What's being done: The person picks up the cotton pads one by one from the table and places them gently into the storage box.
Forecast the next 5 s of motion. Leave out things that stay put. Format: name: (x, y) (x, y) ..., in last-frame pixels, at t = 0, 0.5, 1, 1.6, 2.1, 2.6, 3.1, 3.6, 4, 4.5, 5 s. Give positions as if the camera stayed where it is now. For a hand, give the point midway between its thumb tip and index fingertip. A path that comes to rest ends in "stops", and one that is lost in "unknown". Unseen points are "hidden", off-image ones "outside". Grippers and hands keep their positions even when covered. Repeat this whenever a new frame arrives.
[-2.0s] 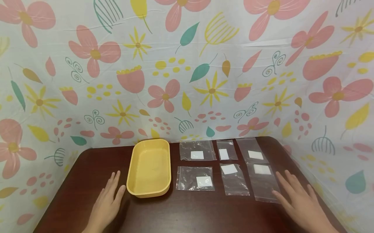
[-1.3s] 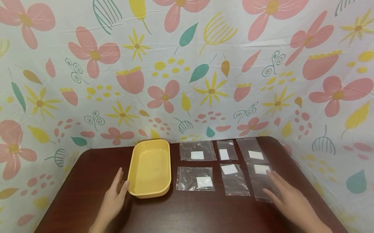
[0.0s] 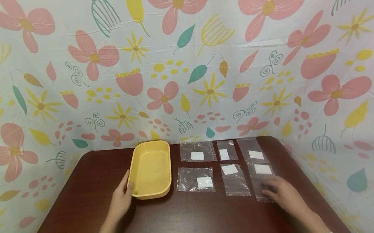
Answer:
clear zip bag with white cotton pad: (263, 181) (263, 182) (263, 181) (262, 181) (262, 182) (262, 182) (262, 182) (262, 180) (263, 176) (265, 171) (264, 172)
right hand: (267, 188) (269, 190) (268, 186) (269, 188) (269, 187) (270, 186) (270, 182) (271, 176) (274, 170) (276, 166) (275, 166)

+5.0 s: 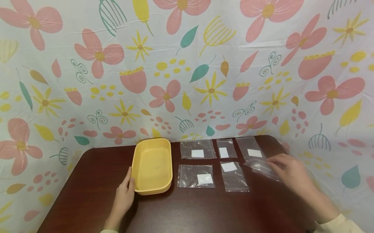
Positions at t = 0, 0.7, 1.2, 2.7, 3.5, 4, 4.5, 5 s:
clear zip bag with white cotton pad: (262, 168) (248, 164) (229, 159) (169, 157) (152, 160) (145, 172) (144, 178) (143, 180)
right hand: (273, 163) (255, 159) (237, 154) (173, 151) (155, 154) (150, 167) (151, 175) (151, 177)

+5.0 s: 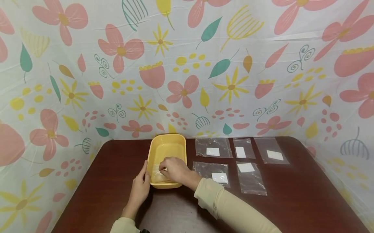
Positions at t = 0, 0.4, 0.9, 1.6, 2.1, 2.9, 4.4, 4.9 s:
right hand: (166, 172) (168, 171) (193, 171) (237, 179) (253, 179) (253, 180) (254, 184) (254, 184)

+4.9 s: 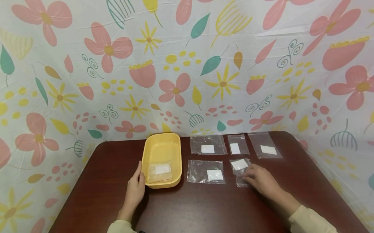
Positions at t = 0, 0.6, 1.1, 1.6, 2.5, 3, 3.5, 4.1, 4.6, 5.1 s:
clear zip bag with white cotton pad: (243, 173) (244, 171) (244, 166) (248, 158) (254, 151) (249, 152) (238, 151) (215, 149) (195, 151) (177, 153)
right hand: (248, 179) (249, 175) (250, 165) (255, 156) (263, 148) (258, 149) (245, 148) (223, 147) (202, 149) (182, 149)

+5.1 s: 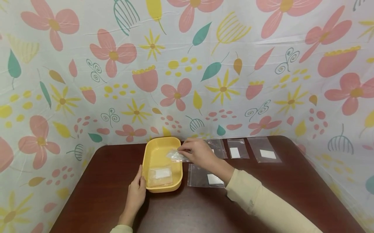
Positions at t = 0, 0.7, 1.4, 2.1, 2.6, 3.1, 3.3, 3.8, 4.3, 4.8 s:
clear zip bag with white cotton pad: (178, 156) (170, 155) (165, 161) (157, 176) (157, 176) (158, 177) (159, 177) stops
right hand: (184, 152) (175, 151) (170, 159) (163, 175) (163, 178) (164, 176) (167, 174) (181, 170) (203, 171) (220, 171)

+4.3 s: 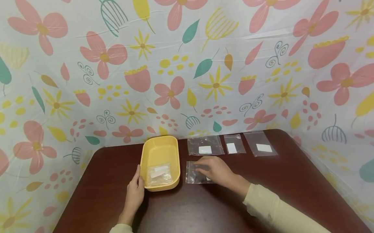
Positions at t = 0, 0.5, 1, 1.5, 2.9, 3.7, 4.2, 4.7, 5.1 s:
clear zip bag with white cotton pad: (203, 173) (203, 173) (203, 173) (205, 171) (205, 172) (206, 171) (205, 168) (205, 158) (207, 151)
right hand: (200, 168) (216, 167) (217, 168) (218, 173) (219, 176) (219, 174) (219, 170) (221, 160) (223, 153)

